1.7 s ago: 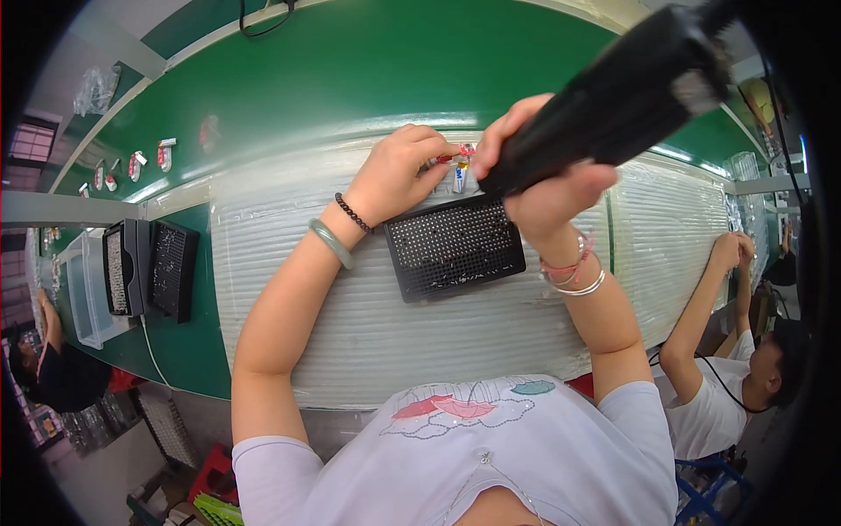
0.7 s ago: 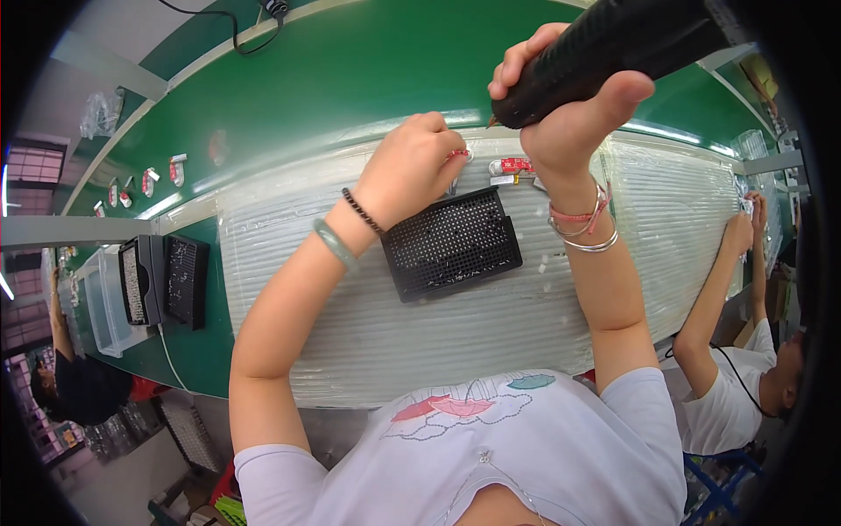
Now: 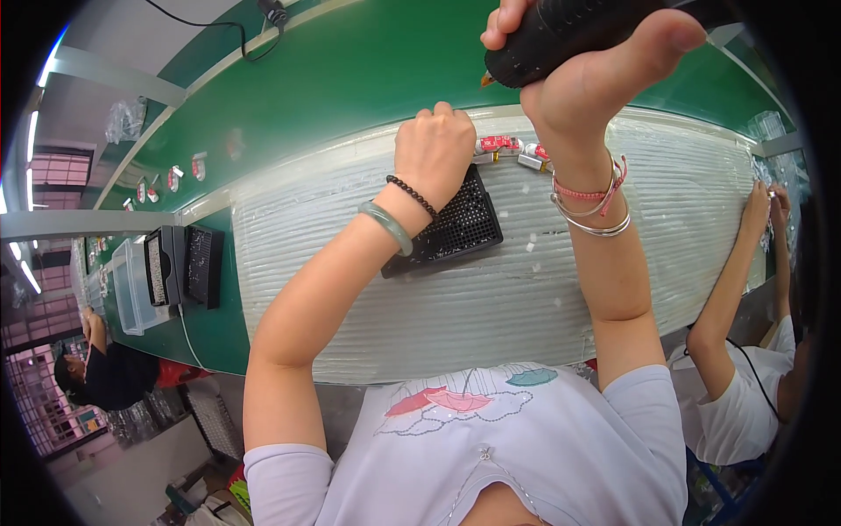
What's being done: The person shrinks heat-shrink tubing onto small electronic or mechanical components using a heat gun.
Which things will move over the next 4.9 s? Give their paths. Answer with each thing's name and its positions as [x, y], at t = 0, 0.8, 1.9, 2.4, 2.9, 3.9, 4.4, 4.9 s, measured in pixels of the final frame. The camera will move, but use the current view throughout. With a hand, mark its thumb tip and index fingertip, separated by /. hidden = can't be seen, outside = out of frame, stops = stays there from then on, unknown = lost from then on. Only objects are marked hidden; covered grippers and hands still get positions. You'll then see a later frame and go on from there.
black electric screwdriver: [591, 26] [563, 46] [478, 37] [468, 42] [446, 47] [519, 87] [514, 60] [447, 37]
red and white component with battery: [433, 136] [421, 133] [431, 146] [430, 145] [428, 142] [416, 144] [410, 146] [402, 150]
left hand: [445, 136]/[448, 136] [403, 137]/[422, 146] [420, 161]/[429, 142] [421, 162]/[431, 141] [422, 161]/[432, 145] [422, 160]/[428, 148] [422, 161]/[431, 145] [429, 163]/[416, 130]
right hand: [689, 79]/[600, 22] [708, 162]/[492, 27] [492, 46]/[439, 62] [468, 54]/[437, 76] [435, 58]/[429, 83] [532, 168]/[447, 123] [548, 136]/[443, 97] [449, 74]/[406, 79]

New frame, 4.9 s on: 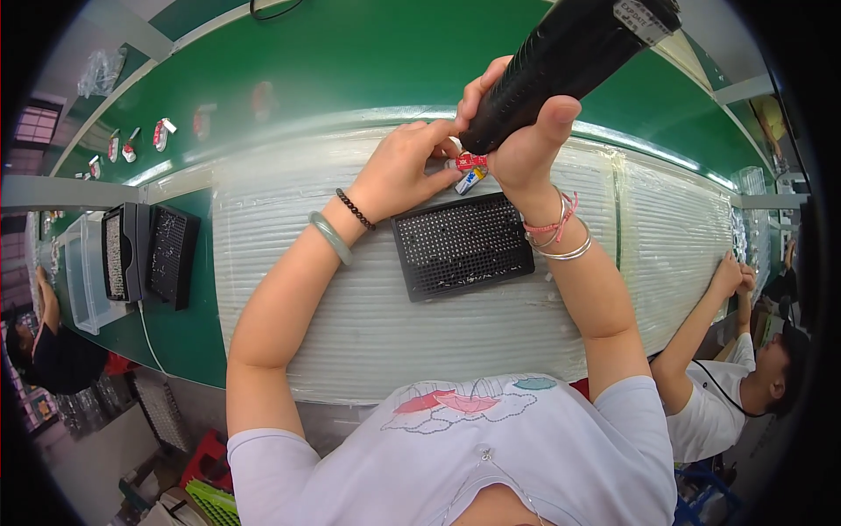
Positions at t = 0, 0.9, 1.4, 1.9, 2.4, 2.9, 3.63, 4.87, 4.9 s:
black electric screwdriver: [565, 68] [567, 46] [685, 106] [637, 137] [611, 134] [599, 125] [617, 85] [572, 75] [572, 75]
red and white component with battery: [469, 166] [470, 168] [572, 180] stops
red and white component with battery: [261, 99] [261, 99] [274, 96] [457, 126] [476, 152] [476, 150] [489, 157] stops
left hand: [459, 175]/[454, 137] [460, 166]/[461, 138] [279, 97]/[270, 84] [439, 135]/[445, 115] [452, 162]/[462, 149] [455, 164]/[463, 147] [458, 172]/[468, 157] stops
right hand: [583, 119]/[480, 86] [585, 89]/[484, 78] [757, 213]/[653, 65] [655, 225]/[525, 140] [620, 218]/[509, 143] [585, 215]/[492, 149] [631, 139]/[532, 87] [582, 110]/[502, 96] [580, 110]/[500, 97]

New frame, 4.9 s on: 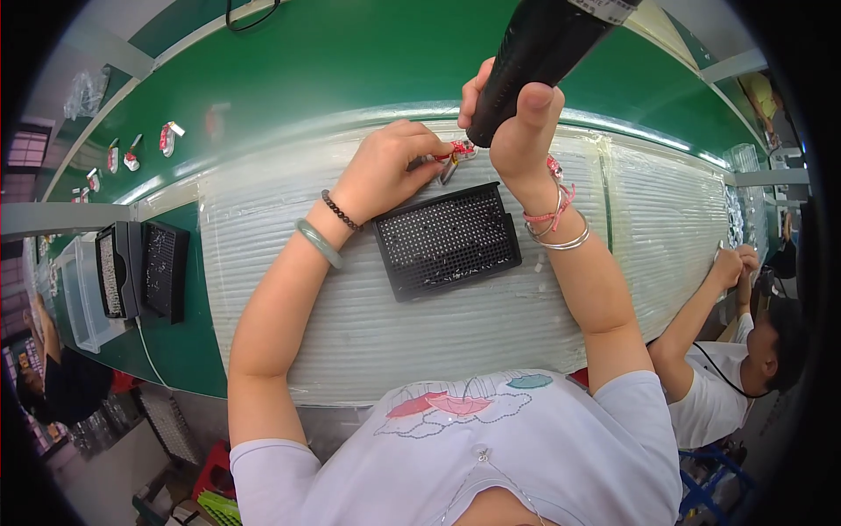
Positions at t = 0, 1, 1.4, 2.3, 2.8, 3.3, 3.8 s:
black electric screwdriver: [541, 59] [602, 130] [590, 118] [513, 46] [507, 51] [587, 60] hidden
red and white component with battery: [457, 153] [454, 154] [454, 153] [438, 156] [448, 157] [455, 154] [446, 158]
left hand: [438, 167]/[448, 150] [439, 165]/[448, 148] [440, 164]/[449, 149] [436, 167]/[438, 131] [436, 165]/[433, 157] [433, 157]/[424, 148] [434, 155]/[426, 146]
right hand: [549, 94]/[472, 89] [608, 216]/[500, 140] [585, 202]/[491, 142] [513, 83]/[446, 88] [505, 76]/[452, 84] [627, 113]/[474, 54] unknown

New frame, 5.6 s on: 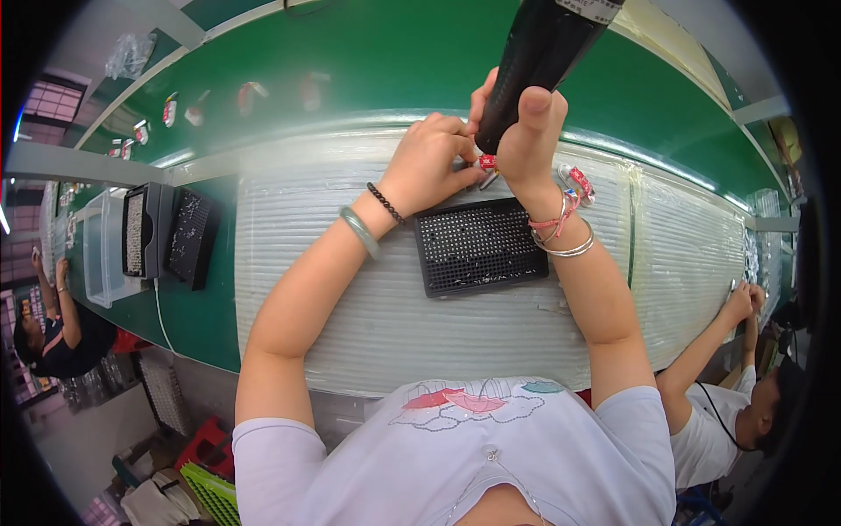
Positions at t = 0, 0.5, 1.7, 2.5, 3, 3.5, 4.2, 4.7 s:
black electric screwdriver: [539, 63] [688, 108] [629, 148] [620, 140] [628, 93] [648, 101] [598, 90] [664, 120]
red and white component with battery: [486, 164] [593, 198] stops
red and white component with battery: [311, 91] [311, 91] [496, 152] [495, 153] [504, 161] [496, 161] [495, 161] [481, 164]
left hand: [476, 175]/[468, 163] [457, 89]/[441, 74] [471, 162]/[482, 149] [474, 162]/[482, 150] [479, 175]/[485, 161] [482, 165]/[504, 156] [486, 165]/[498, 158] [505, 169]/[499, 160]
right hand: [530, 87]/[490, 106] [764, 193]/[656, 72] [631, 224]/[537, 153] [603, 219]/[521, 158] [646, 140]/[555, 91] [674, 139]/[569, 82] [600, 112]/[539, 97] [683, 205]/[559, 85]

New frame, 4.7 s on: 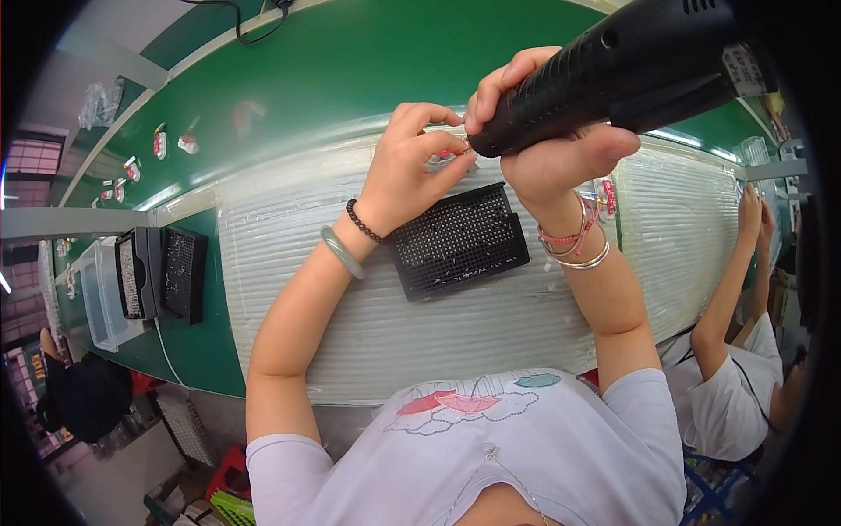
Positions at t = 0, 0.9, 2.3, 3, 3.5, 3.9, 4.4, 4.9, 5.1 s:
black electric screwdriver: [618, 79] [546, 57] [607, 119] [589, 114] [561, 44] [516, 47] [484, 44] [639, 57] [643, 60]
red and white component with battery: [444, 159] [458, 149] [461, 153] [460, 151] [456, 155] [448, 153] [445, 153] [518, 171] [518, 171]
red and white component with battery: [244, 116] [244, 116] [244, 116] [244, 116] [244, 116] [244, 116] [244, 116] [244, 116] [279, 103]
left hand: [469, 160]/[461, 152] [444, 164]/[451, 148] [445, 166]/[451, 154] [446, 166]/[451, 152] [448, 165]/[449, 138] [444, 165]/[440, 137] [446, 165]/[439, 138] [477, 148]/[476, 130] [297, 92]/[283, 87]
right hand: [651, 170]/[502, 64] [546, 83]/[490, 80] [624, 207]/[507, 145] [584, 200]/[493, 151] [589, 112]/[465, 76] [521, 92]/[445, 85] [475, 71]/[436, 97] [719, 134]/[572, 35] [725, 134]/[569, 34]

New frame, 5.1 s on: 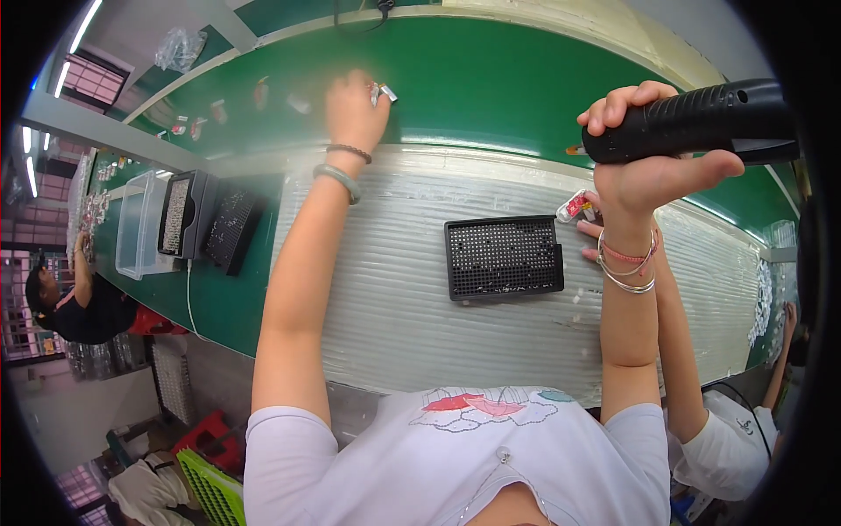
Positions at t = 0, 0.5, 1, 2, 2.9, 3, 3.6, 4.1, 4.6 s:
black electric screwdriver: [686, 125] [660, 171] [636, 167] [662, 131] [609, 108] [607, 107] [594, 105] [582, 104] [654, 130]
red and white component with battery: [378, 93] [520, 158] [519, 174] stops
left hand: [386, 90]/[374, 82] [503, 170]/[504, 157] [503, 186]/[511, 174] stops
right hand: [742, 193]/[633, 96] [669, 239]/[570, 178] [635, 234]/[552, 179] [694, 200]/[582, 126] unknown

